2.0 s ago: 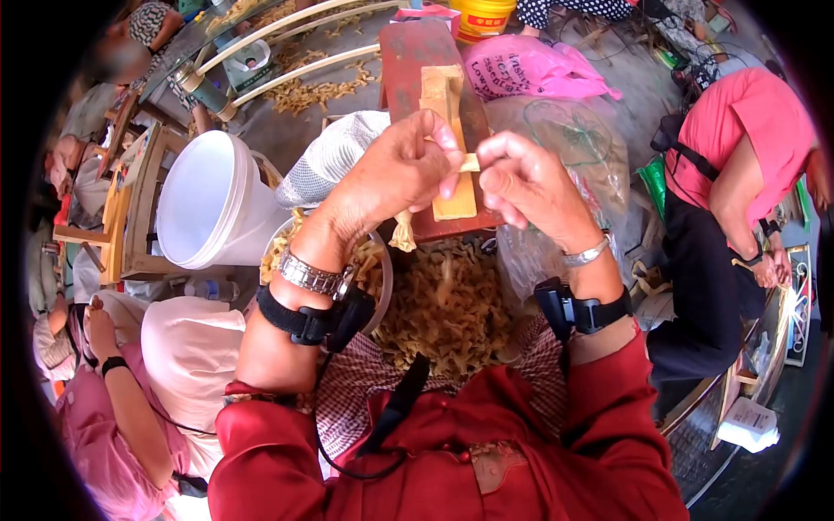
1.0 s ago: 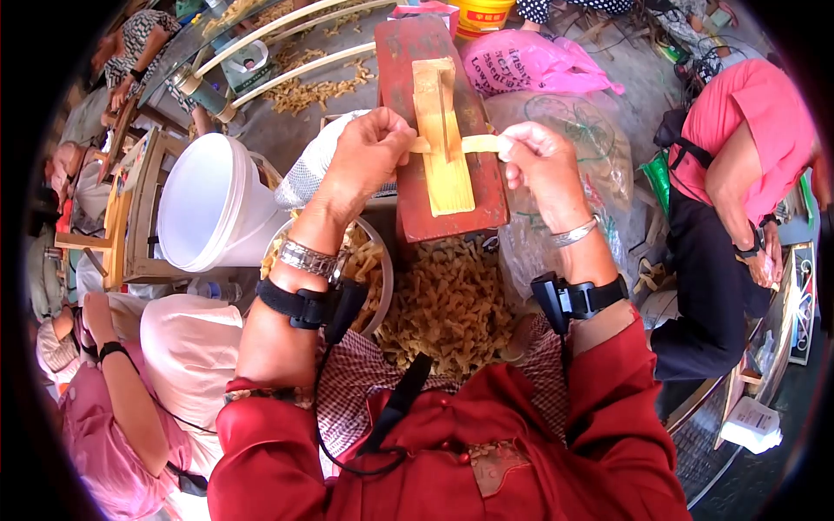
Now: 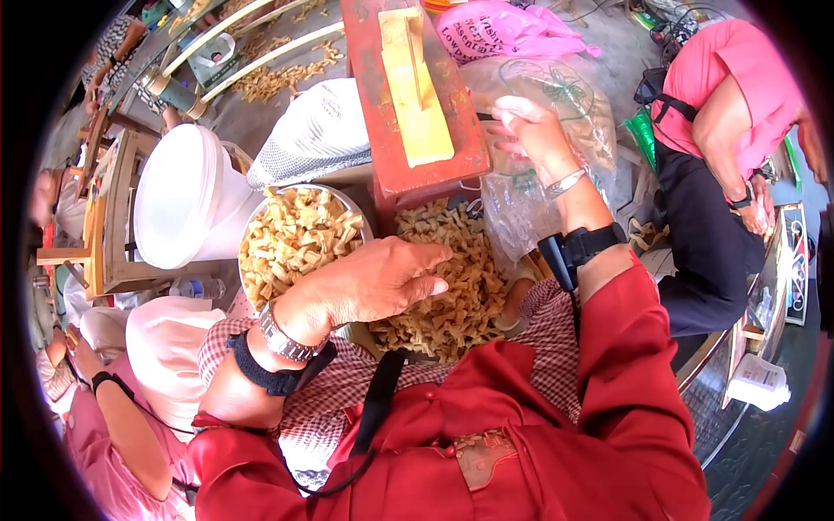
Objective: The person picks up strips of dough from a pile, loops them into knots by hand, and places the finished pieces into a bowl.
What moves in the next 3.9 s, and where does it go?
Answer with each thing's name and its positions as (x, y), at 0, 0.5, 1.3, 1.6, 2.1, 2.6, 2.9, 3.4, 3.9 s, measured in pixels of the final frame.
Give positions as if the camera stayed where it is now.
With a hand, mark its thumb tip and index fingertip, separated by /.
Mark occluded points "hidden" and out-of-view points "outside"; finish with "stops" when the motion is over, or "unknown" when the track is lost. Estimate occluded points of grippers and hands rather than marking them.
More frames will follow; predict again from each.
long dough strip: hidden hidden hidden hidden hidden (560, 233) (563, 202) (549, 219) (531, 207)
left hand: (442, 285)/(444, 259) (452, 289)/(460, 257) (470, 283)/(472, 257) (477, 288)/(482, 260) (475, 291)/(479, 266) (469, 299)/(473, 274) (469, 301)/(469, 278) (502, 282)/(503, 247) (554, 227)/(536, 218)
right hand: (505, 112)/(497, 106) (628, 155)/(619, 157) (541, 277)/(540, 277) (544, 277)/(543, 277) (547, 277)/(546, 277) (566, 241)/(566, 244) (563, 183)/(564, 189) (540, 172)/(535, 181) (533, 178)/(520, 184)

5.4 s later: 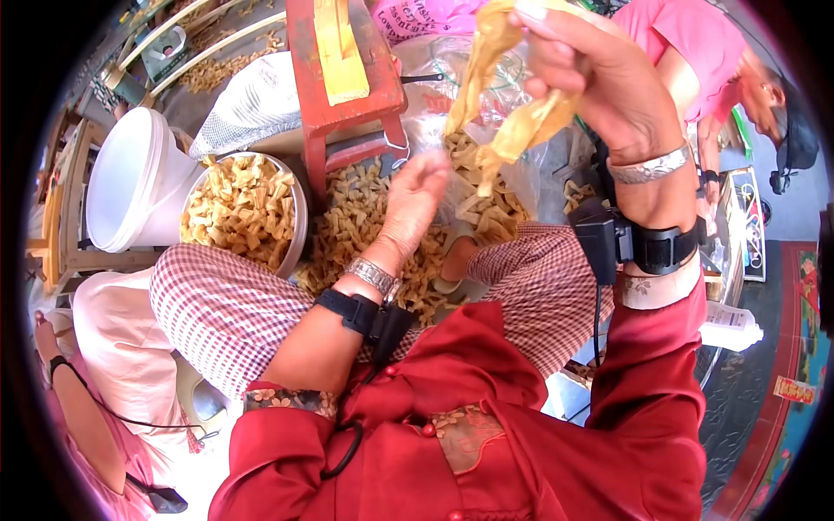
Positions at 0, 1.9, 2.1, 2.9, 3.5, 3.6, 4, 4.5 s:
long dough strip: (511, 91) hidden (504, 71) (438, 130) (433, 113) (432, 113) (426, 129) (430, 122)

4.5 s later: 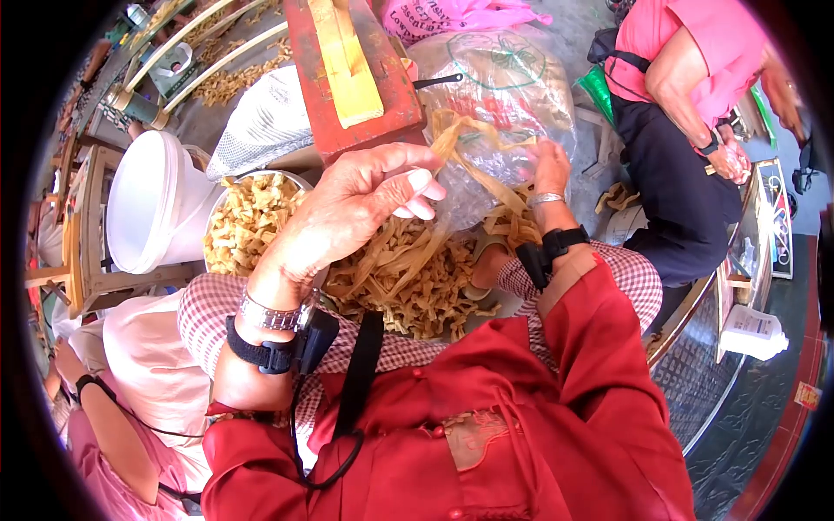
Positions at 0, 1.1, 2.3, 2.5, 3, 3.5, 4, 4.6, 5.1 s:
long dough strip: (450, 137) (450, 213) (388, 140) (375, 130) (340, 124) (350, 141) (327, 149) (333, 116) (351, 124)
left hand: (428, 173)/(438, 162) (381, 159)/(407, 174) (370, 117)/(358, 89) (362, 108)/(353, 86) (321, 88)/(342, 71) (338, 101)/(352, 65) (271, 79)/(354, 81) (198, 85)/(256, 79) (286, 79)/(334, 111)
right hand: (544, 138)/(536, 140) (524, 185)/(457, 190) (376, 73)/(376, 134) (377, 65)/(357, 115) (353, 106)/(334, 123) (363, 94)/(332, 111) (351, 111)/(369, 108) (419, 127)/(437, 134) (379, 148)/(382, 154)

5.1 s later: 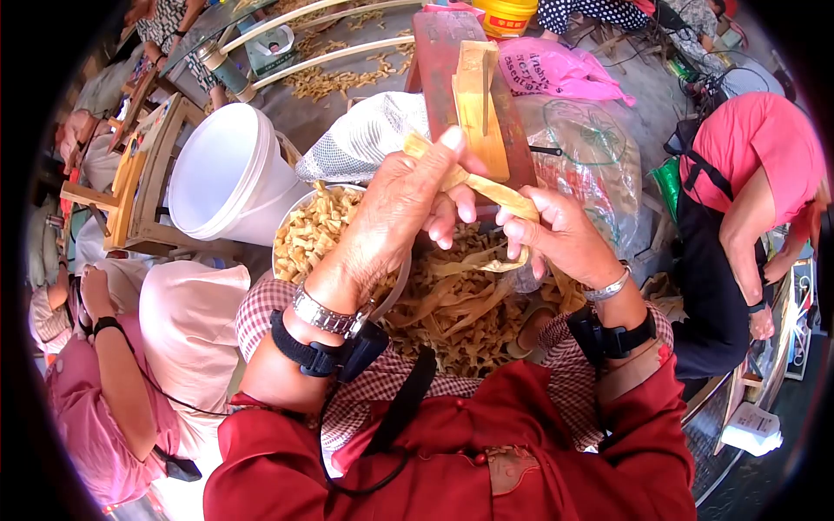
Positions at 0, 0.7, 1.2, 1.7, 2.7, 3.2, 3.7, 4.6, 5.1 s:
long dough strip: (493, 193) (517, 149) (503, 90) (491, 171) (513, 193) (530, 169) (507, 191) (492, 174) (504, 79)
left hand: (458, 135)/(481, 175) (471, 119)/(473, 121) (470, 70)/(470, 78) (506, 205)/(484, 228) (507, 169)/(504, 151) (522, 136)/(527, 105) (494, 116)/(535, 151) (479, 136)/(480, 147) (467, 55)/(473, 62)
right hand: (508, 220)/(503, 222) (550, 159)/(549, 182) (535, 105)/(539, 106) (516, 181)/(526, 182) (516, 175)/(497, 170) (553, 155)/(515, 152) (548, 158)/(525, 152) (504, 194)/(507, 208) (541, 92)/(546, 109)

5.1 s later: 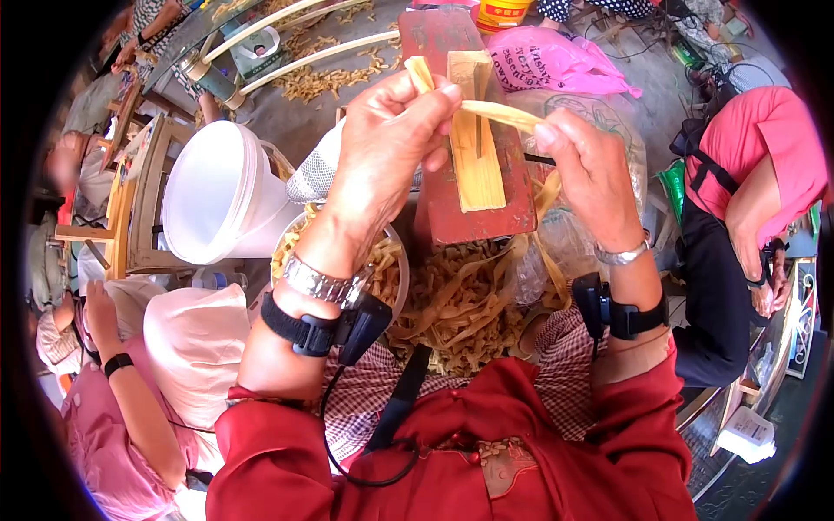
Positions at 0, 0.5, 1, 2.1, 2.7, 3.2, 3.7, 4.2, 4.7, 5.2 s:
long dough strip: (499, 115) (505, 164) (474, 333) (513, 235) (503, 225) (489, 205) (488, 201) (504, 134) (436, 303) (548, 286)
left hand: (454, 90)/(461, 97) (457, 204)/(448, 214) (526, 254)/(525, 266) (513, 242)/(529, 183) (479, 163)/(536, 204) (464, 155)/(479, 177) (448, 147)/(448, 164) (452, 97)/(445, 113) (530, 242)/(522, 277) (513, 193)/(510, 234)
right hand: (542, 128)/(548, 143) (524, 191)/(532, 192) (472, 333)/(487, 326) (548, 201)/(515, 222) (555, 212)/(518, 184) (532, 230)/(533, 230) (529, 221)/(527, 229) (530, 141)/(538, 143) (471, 299)/(484, 295) (591, 276)/(570, 275)

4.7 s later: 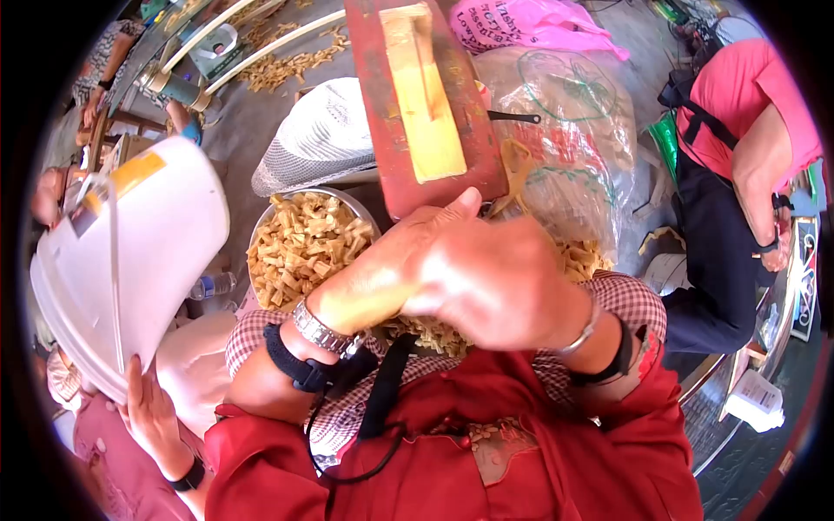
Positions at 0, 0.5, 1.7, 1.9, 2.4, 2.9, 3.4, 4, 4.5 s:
long dough strip: (378, 297) (502, 272) (463, 191) (450, 194) (459, 179) (437, 174) (438, 74) (451, 158) (473, 251)
left hand: (484, 214)/(486, 254) (448, 158)/(448, 210) (453, 174)/(473, 116) (483, 202)/(487, 134) (338, 89)/(432, 105) (419, 129)/(418, 147) (372, 45)/(386, 54) (448, 205)/(442, 203) (505, 220)/(510, 242)
right hand: (414, 291)/(432, 283) (559, 255)/(534, 254) (501, 162)/(472, 174) (495, 168)/(467, 180) (504, 189)/(506, 191) (468, 199)/(467, 203) (500, 87)/(507, 104) (471, 170)/(494, 175) (422, 366)/(438, 357)

